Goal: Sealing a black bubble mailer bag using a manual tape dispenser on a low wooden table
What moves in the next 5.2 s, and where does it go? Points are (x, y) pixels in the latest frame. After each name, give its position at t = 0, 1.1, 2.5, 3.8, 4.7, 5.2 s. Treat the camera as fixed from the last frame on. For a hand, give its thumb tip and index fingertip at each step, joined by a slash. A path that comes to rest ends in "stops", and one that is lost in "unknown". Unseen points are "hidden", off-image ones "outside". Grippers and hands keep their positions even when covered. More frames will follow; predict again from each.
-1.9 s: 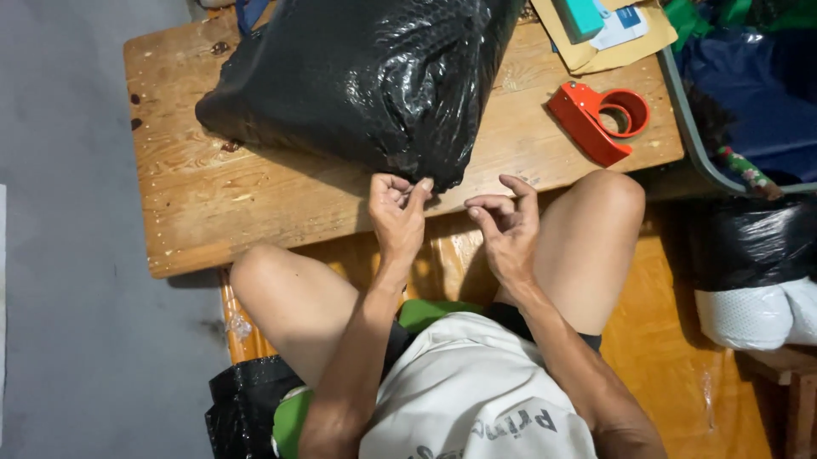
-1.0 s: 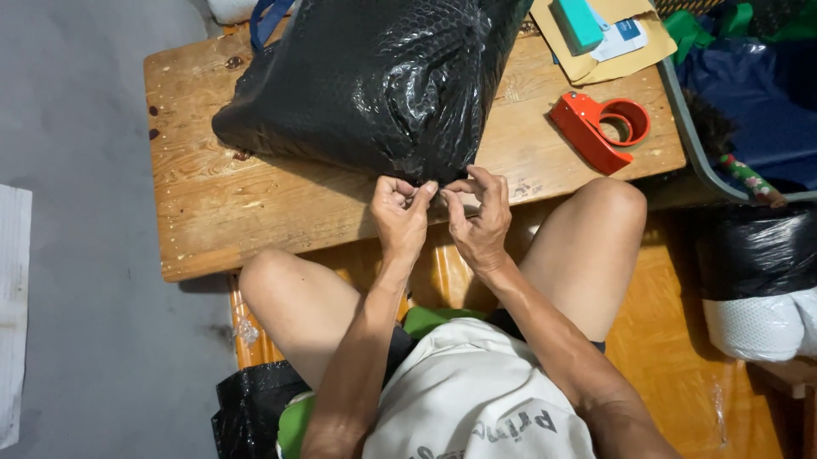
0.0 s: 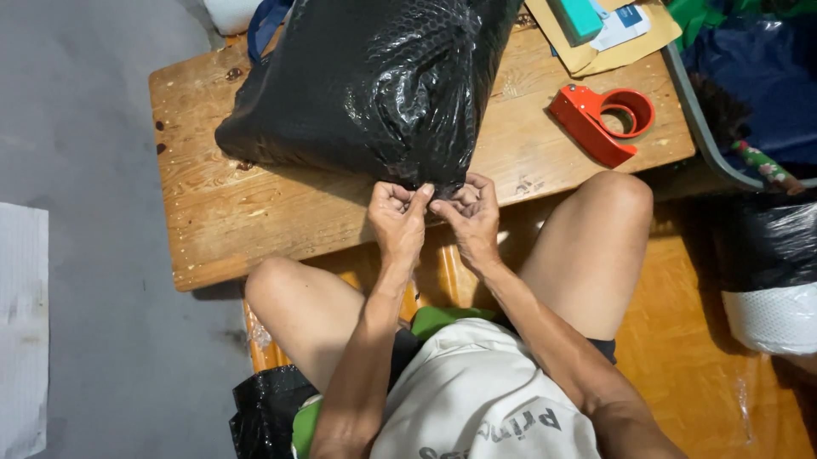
black bubble mailer bag: (377, 79) (378, 73) (369, 77) (356, 79) (359, 60) (360, 56)
left hand: (425, 187)/(406, 194) (421, 191)/(402, 199) (381, 199)/(360, 208) (360, 208)/(348, 208) (384, 202)/(354, 196) (344, 142)/(315, 164)
right hand: (433, 203)/(464, 174) (435, 190)/(447, 179) (419, 213)/(416, 201) (381, 174)/(388, 132) (358, 194)/(393, 134) (367, 154)/(394, 90)

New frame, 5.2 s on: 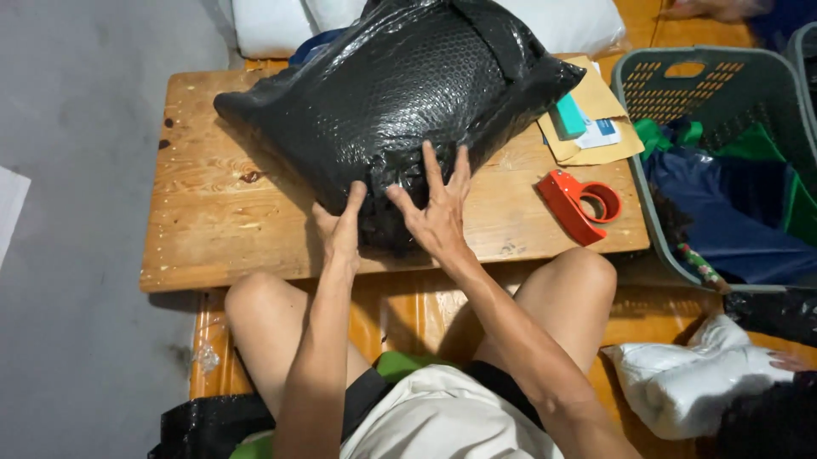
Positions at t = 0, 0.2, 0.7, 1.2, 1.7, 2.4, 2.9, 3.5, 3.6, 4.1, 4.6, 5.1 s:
black bubble mailer bag: (396, 108) (398, 110) (377, 156) (385, 163) (393, 155) (389, 151) (380, 145) (389, 146) (391, 149) (382, 148) (373, 184) (365, 178)
left hand: (363, 177)/(324, 191) (375, 190)/(323, 209) (361, 254)/(304, 262) (403, 69)/(406, 54) (417, 42)/(410, 43) (404, 46)/(405, 51) (431, 109)/(436, 109) (382, 251)/(284, 211) (387, 244)/(283, 207) (299, 212)/(236, 176) (239, 157)/(209, 127) (438, 154)/(415, 122)
right hand: (387, 192)/(423, 143) (392, 200)/(423, 154) (396, 265)/(423, 214) (433, 66)/(449, 47) (441, 46)/(449, 52) (437, 31)/(440, 37) (444, 109)/(442, 106) (493, 322)/(477, 252) (482, 273)/(480, 257) (562, 107)/(557, 95) (518, 274)/(508, 272) (525, 281)/(524, 270)

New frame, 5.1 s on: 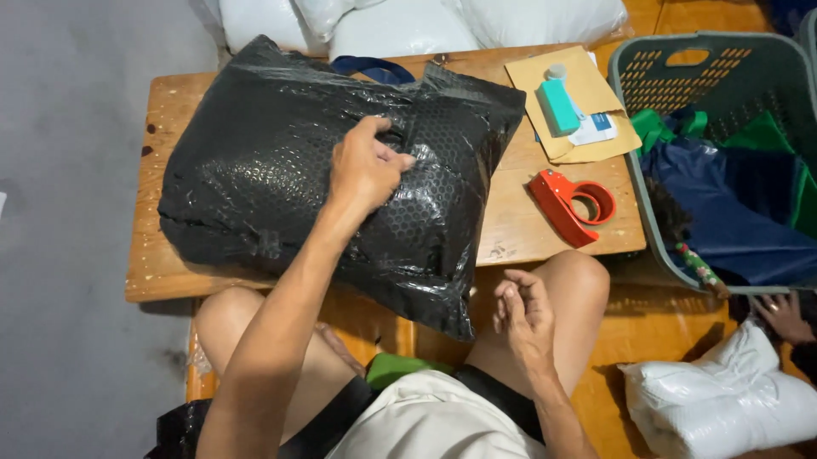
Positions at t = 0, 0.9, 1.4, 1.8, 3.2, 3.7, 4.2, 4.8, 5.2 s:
red tape dispenser: (571, 207) (563, 190) (566, 235) (511, 315) (532, 328) (532, 333) (542, 339) (532, 336) (509, 360)
left hand: (413, 158)/(389, 124) (449, 194)/(430, 147) (466, 228)/(450, 178) (477, 265)/(464, 232) (138, 368)/(67, 348) (192, 313)/(149, 314) (205, 309)/(164, 319) (190, 324)/(152, 317) (467, 333)/(458, 293)
right hand: (509, 287)/(509, 276) (563, 196)/(576, 187) (558, 250)/(561, 239) (506, 339)/(506, 315) (546, 342)/(530, 337) (541, 351)/(528, 335) (548, 357)/(541, 344) (536, 350)/(532, 340) (503, 380)/(503, 363)

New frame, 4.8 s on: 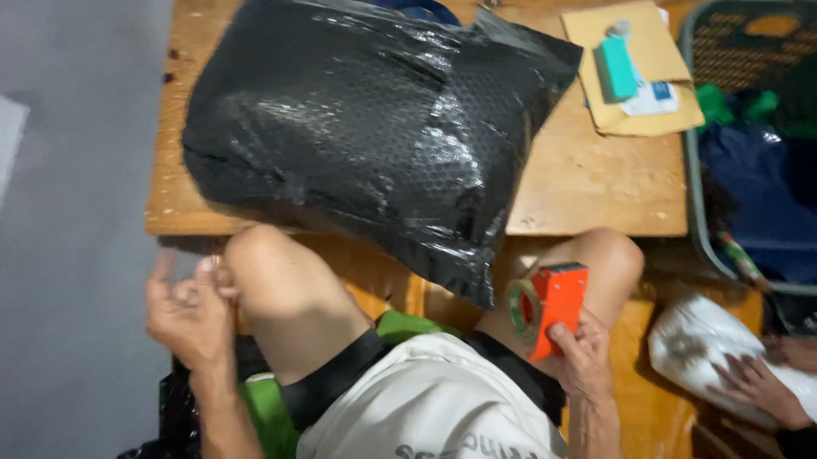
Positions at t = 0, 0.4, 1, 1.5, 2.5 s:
red tape dispenser: (550, 309) (526, 329) (515, 328) (539, 333) (535, 338)
left hand: (206, 261)/(168, 250) (493, 297)/(483, 257) (511, 269)/(493, 222) (526, 269)/(507, 232) (530, 271)/(516, 242)
right hand: (554, 323)/(550, 312) (519, 349)/(520, 332) (512, 349)/(513, 339) (515, 363)/(535, 352) (515, 367)/(542, 356)

